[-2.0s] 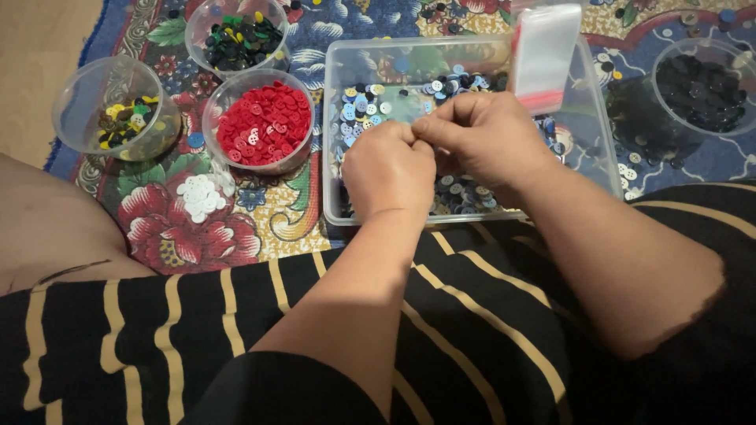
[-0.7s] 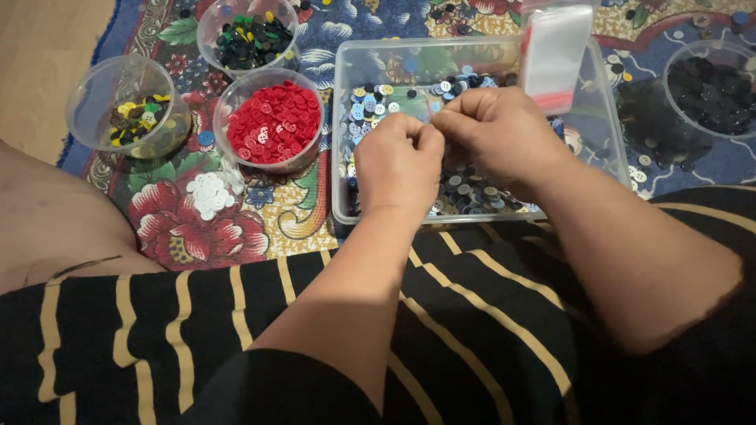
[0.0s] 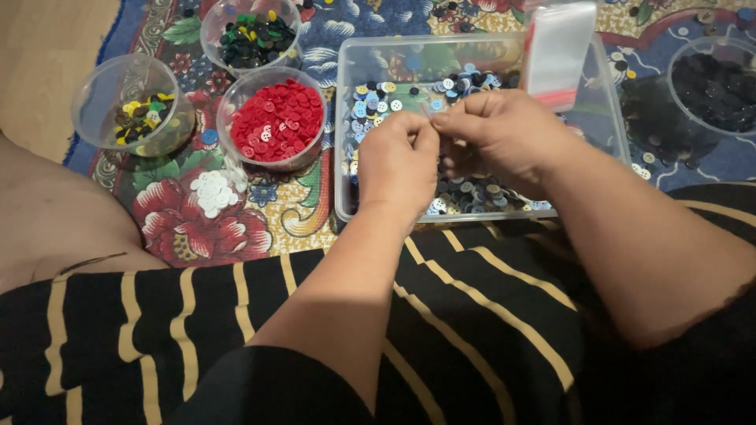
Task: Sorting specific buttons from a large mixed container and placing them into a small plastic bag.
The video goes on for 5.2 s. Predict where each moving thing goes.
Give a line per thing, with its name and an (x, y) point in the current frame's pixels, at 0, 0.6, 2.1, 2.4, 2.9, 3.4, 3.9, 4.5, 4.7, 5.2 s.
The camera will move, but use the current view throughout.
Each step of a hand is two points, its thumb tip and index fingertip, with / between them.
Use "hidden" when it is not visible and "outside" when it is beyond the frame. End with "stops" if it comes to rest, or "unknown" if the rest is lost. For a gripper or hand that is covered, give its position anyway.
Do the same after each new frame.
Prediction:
small clear zip bag: (428, 113) (434, 129) (421, 127) (423, 136) (423, 135) (426, 133) (426, 130) (419, 127) (418, 125) (392, 129)
white button: hidden hidden hidden hidden hidden hidden hidden (441, 86) (426, 97) hidden
left hand: (429, 132)/(433, 138) (425, 126)/(425, 145) (435, 136)/(406, 77) (435, 145)/(403, 87) (433, 146)/(405, 88) (431, 151)/(407, 87) (433, 150)/(405, 87) (426, 140)/(386, 62) (426, 139)/(386, 62) (400, 143)/(344, 76)
right hand: (434, 118)/(442, 137) (446, 135)/(445, 149) (516, 153)/(516, 141) (495, 127)/(500, 139) (485, 114)/(496, 125) (457, 115)/(455, 111) (469, 129)/(472, 131) (449, 81)/(452, 84) (438, 94)/(435, 93) (424, 108)/(418, 93)

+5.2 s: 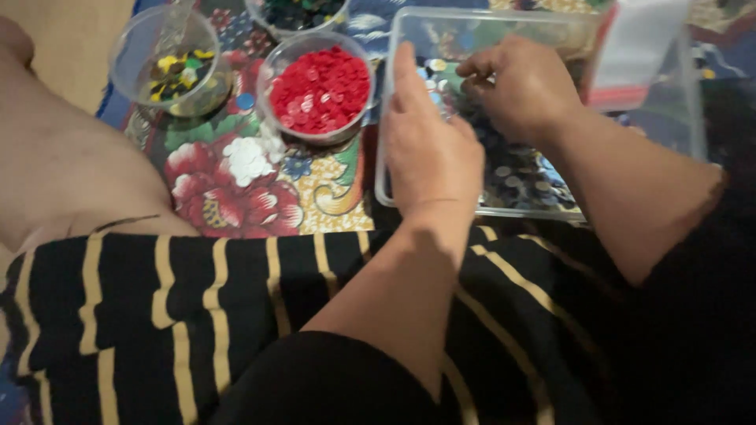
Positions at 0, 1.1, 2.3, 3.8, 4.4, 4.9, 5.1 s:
small clear zip bag: (444, 109) (444, 100) (451, 105) (484, 124) (477, 124) (469, 130) (476, 129)
left hand: (450, 124)/(400, 46) (452, 120)/(405, 46) (456, 134)/(418, 48) (461, 142)/(463, 143) (469, 137)/(470, 139) (478, 139)/(468, 134) (477, 139)/(475, 135)
right hand: (473, 88)/(468, 71) (478, 73)/(462, 60) (461, 75)/(469, 88) (506, 97)/(507, 99) (490, 110)/(486, 110) (483, 129)/(486, 133) (491, 123)/(491, 135)

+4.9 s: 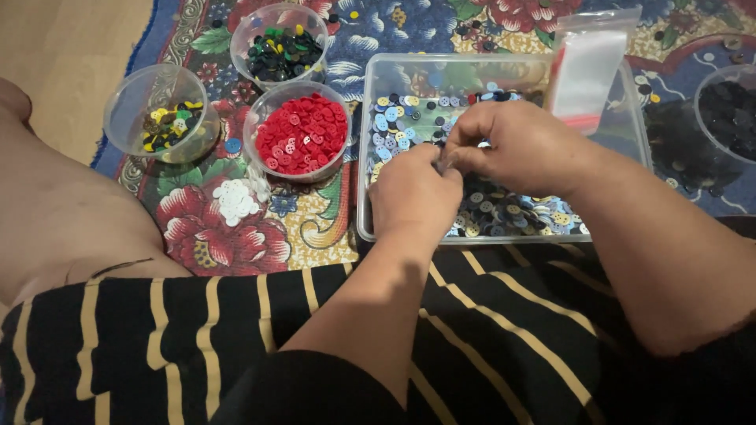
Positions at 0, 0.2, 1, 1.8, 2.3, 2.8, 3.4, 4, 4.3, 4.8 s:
small clear zip bag: (442, 163) (448, 162) (451, 147) (447, 146) (451, 144) (447, 138) (445, 155) (443, 141) stops
left hand: (449, 172)/(442, 166) (449, 172)/(448, 167) (452, 164)/(442, 180) (451, 163)/(439, 175) (451, 163)/(441, 171) (449, 160)/(439, 169) (451, 169)/(450, 155) (449, 156)/(442, 156) stops
right hand: (454, 162)/(458, 166) (461, 157)/(463, 167) (520, 119)/(515, 104) (508, 99)/(513, 116) (500, 121)/(505, 109) (487, 126)/(509, 141) (462, 155)/(452, 153) (485, 164)/(480, 148) (482, 117)/(483, 122) (516, 114)/(508, 106)

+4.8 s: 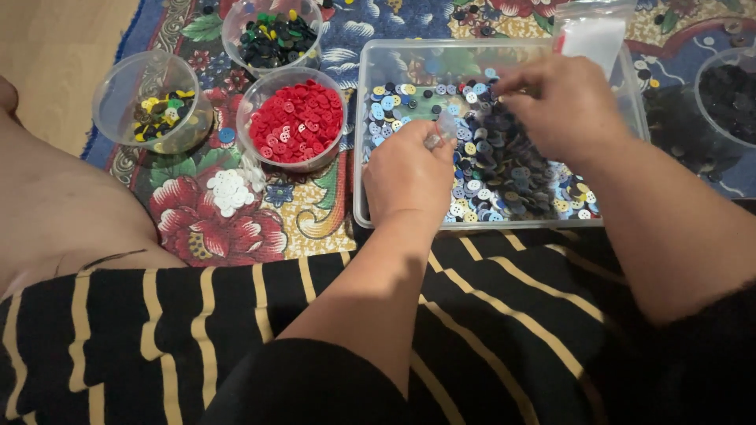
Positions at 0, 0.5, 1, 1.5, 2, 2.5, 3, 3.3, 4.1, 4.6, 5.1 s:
small clear zip bag: (443, 128) (445, 126) (444, 131) (447, 126) (442, 127) (441, 134) (446, 127) (445, 128) (465, 143) stops
left hand: (444, 146)/(439, 140) (446, 145)/(438, 131) (445, 149)/(443, 141) (447, 147)/(443, 140) (451, 144)/(440, 135) (444, 147)/(443, 139) (445, 146)/(441, 144) (445, 149)/(441, 133) (443, 148)/(445, 147) (439, 151)/(443, 153) (445, 164)/(443, 142)
right hand: (511, 102)/(503, 94) (493, 115)/(493, 119) (464, 115)/(472, 134) (467, 100)/(457, 105) (462, 151)/(460, 138) (461, 127)/(460, 128) (480, 145)/(480, 135) (490, 107)/(484, 110) (478, 126)/(480, 136) (494, 108)/(487, 103) (507, 107)/(504, 106)

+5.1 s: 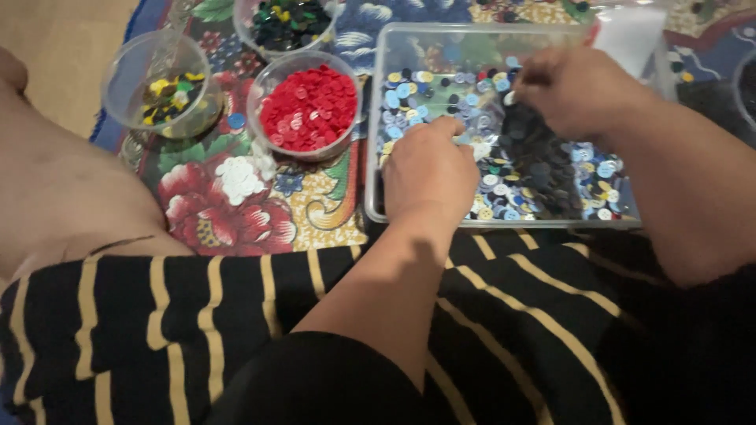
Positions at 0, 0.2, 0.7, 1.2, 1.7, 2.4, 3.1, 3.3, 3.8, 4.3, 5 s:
small clear zip bag: (480, 136) (480, 135) (467, 139) (468, 122) (461, 119) (443, 116) (472, 107) (461, 105) (459, 121) hidden hidden
white button: (510, 98) (493, 106) (480, 106) (466, 107) hidden hidden hidden hidden hidden hidden hidden
left hand: (461, 153)/(460, 131) (462, 157)/(466, 130) (453, 141)/(463, 131) (464, 140)/(461, 132) (473, 113)/(457, 114) (449, 131)/(443, 96) (460, 126)/(458, 129) (453, 127)/(458, 129) (452, 148)/(458, 146) (466, 151)/(450, 105) (452, 129)/(443, 113)
right hand: (526, 96)/(523, 95) (508, 102)/(504, 103) (470, 131)/(479, 144) (476, 100)/(474, 111) (481, 129)/(477, 125) (464, 114)/(470, 119) (491, 99)/(488, 98) (478, 108)/(480, 105) (466, 135)/(472, 128) (468, 130)/(482, 139) (490, 146)/(497, 124)

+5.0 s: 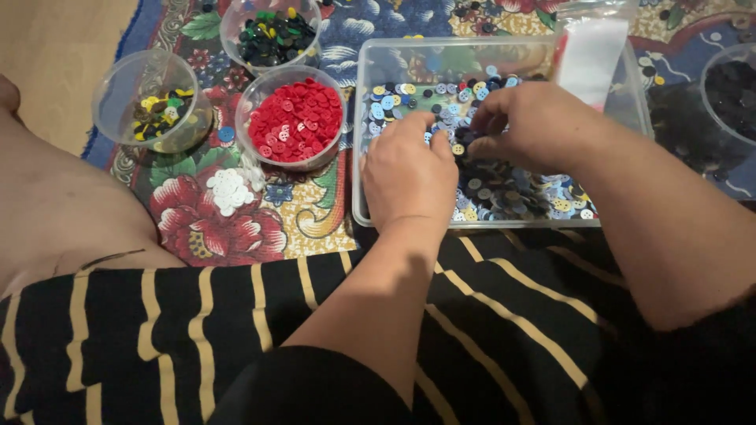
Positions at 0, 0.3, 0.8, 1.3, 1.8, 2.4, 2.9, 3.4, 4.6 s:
left hand: (438, 138)/(429, 123) (454, 159)/(443, 169) (444, 195)/(443, 197) (434, 188)/(426, 185) (429, 176)/(428, 179) (448, 188)/(460, 182) (448, 189)/(447, 186) (445, 171)/(452, 172) (441, 199)/(428, 190)
right hand: (477, 154)/(483, 133) (492, 171)/(509, 146) (464, 195)/(459, 160) (497, 214)/(502, 158) (480, 176)/(467, 160) (482, 181)/(470, 170) (467, 209)/(459, 166) (477, 176)/(463, 159) (472, 214)/(470, 160)

